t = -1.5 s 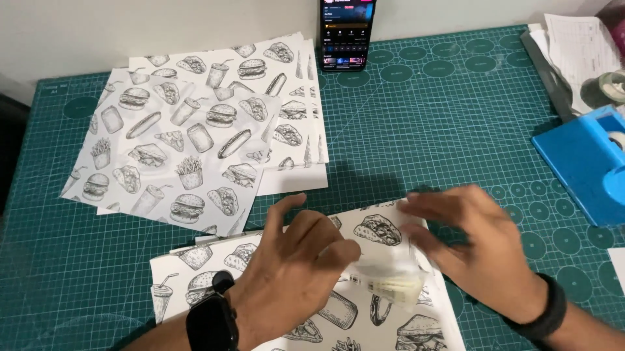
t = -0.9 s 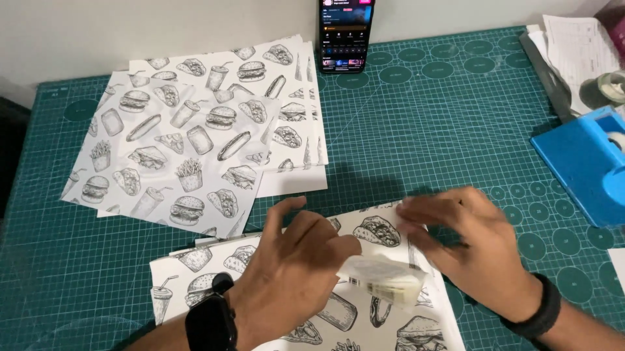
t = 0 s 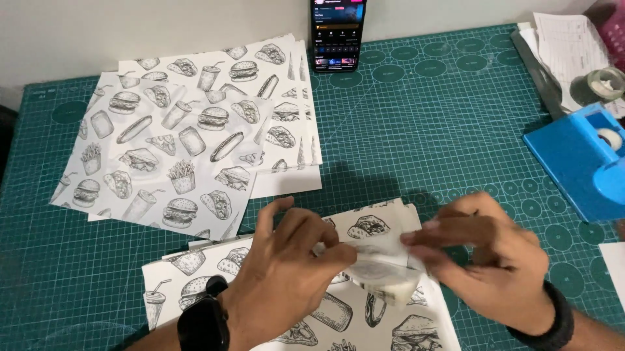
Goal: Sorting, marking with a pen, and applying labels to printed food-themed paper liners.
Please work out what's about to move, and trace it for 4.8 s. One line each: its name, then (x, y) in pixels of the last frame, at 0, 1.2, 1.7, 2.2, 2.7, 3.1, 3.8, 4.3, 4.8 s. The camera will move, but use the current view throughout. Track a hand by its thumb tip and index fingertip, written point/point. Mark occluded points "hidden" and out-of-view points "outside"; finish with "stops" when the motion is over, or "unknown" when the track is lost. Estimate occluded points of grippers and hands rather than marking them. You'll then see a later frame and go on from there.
left hand: (327, 251)/(340, 260) (312, 256)/(341, 248) (320, 253)/(342, 247) (316, 249)/(340, 262) (313, 251)/(334, 259) (328, 252)/(341, 253) (316, 256)/(341, 253) (312, 259)/(343, 250) (312, 258)/(346, 250)
right hand: (415, 249)/(426, 236) (401, 235)/(403, 207) (403, 235)/(404, 208) (411, 232)/(413, 214) (416, 244)/(425, 226) (406, 259)/(419, 222) (409, 230)/(416, 201) (403, 236)/(412, 208) (398, 240)/(412, 209)

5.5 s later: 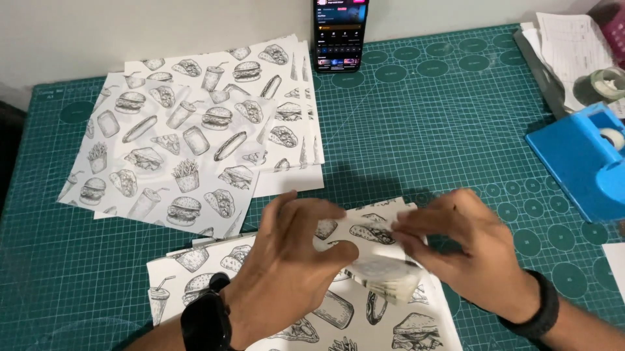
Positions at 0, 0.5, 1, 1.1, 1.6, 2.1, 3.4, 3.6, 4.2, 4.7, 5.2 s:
left hand: (329, 260)/(348, 252) (331, 255)/(345, 253) (335, 253)/(344, 251) (337, 255)/(345, 248) (333, 251)/(341, 250) (325, 251)/(335, 256) (334, 258)/(344, 251) (323, 252)/(341, 250) (325, 249)/(340, 258) (317, 245)/(337, 258) (327, 245)/(340, 255)
right hand: (395, 241)/(404, 224) (395, 236)/(407, 219) (396, 234)/(405, 219) (401, 253)/(414, 232) (405, 246)/(418, 228) (411, 247)/(423, 232) (394, 247)/(407, 225) (414, 225)/(414, 203) (403, 231)/(399, 208) (401, 228)/(399, 206) (399, 226)/(400, 207)

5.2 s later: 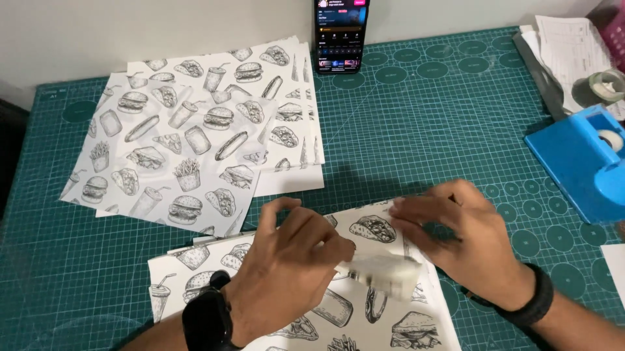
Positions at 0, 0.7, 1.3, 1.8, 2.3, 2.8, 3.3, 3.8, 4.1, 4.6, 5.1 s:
bunch of food-print paper liners: (312, 307) (302, 319) (301, 319) (301, 317) (297, 320) (296, 322) (297, 322) (298, 320) (300, 320) stops
single translucent food-print liner: (168, 151) (168, 151) (168, 151) (181, 148) (208, 125) (210, 126) (206, 121) stops
left hand: (326, 245)/(338, 254) (343, 258)/(347, 258) (130, 156)/(138, 148) (200, 169)/(215, 152) (241, 137)/(245, 117) (247, 139)/(249, 115) (217, 184)/(207, 131) (220, 188)/(203, 142) (109, 152)/(77, 110) (135, 204)/(93, 122) (137, 194)/(106, 125)
right hand: (397, 225)/(398, 207) (397, 281)/(382, 237) (401, 255)/(385, 233) (400, 254)/(387, 234) (397, 256)/(384, 237) (395, 257)/(382, 237) (397, 257)/(385, 239) (399, 255)/(389, 238) (398, 253)/(390, 234) (394, 249)/(393, 229) (397, 253)/(392, 235)

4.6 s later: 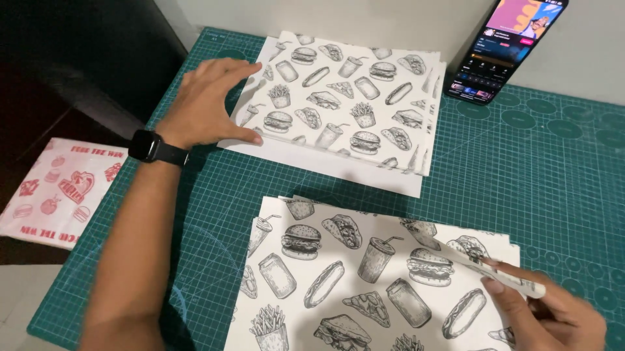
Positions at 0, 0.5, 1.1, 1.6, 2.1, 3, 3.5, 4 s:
bunch of food-print paper liners: (367, 305) (366, 306) (371, 307) (415, 306) (420, 110) (406, 70) (351, 81) (296, 105)
left hand: (261, 146)/(259, 67) (260, 139)/(266, 73) (261, 143)/(265, 73) (262, 144)/(253, 56) (266, 140)/(211, 50) (250, 104)/(222, 41) (252, 66)/(234, 84) (174, 82)/(182, 90)
right hand: (489, 278)/(493, 260) (488, 284)/(485, 266) (511, 292)/(505, 273) outside (537, 60)/(530, 40) (498, 30)/(508, 33) unknown

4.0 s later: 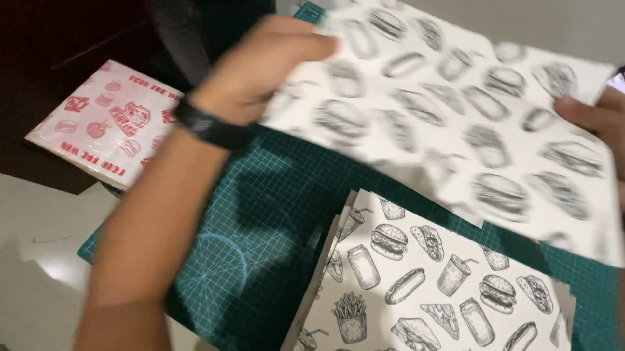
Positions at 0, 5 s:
bunch of food-print paper liners: (449, 112) (239, 161)

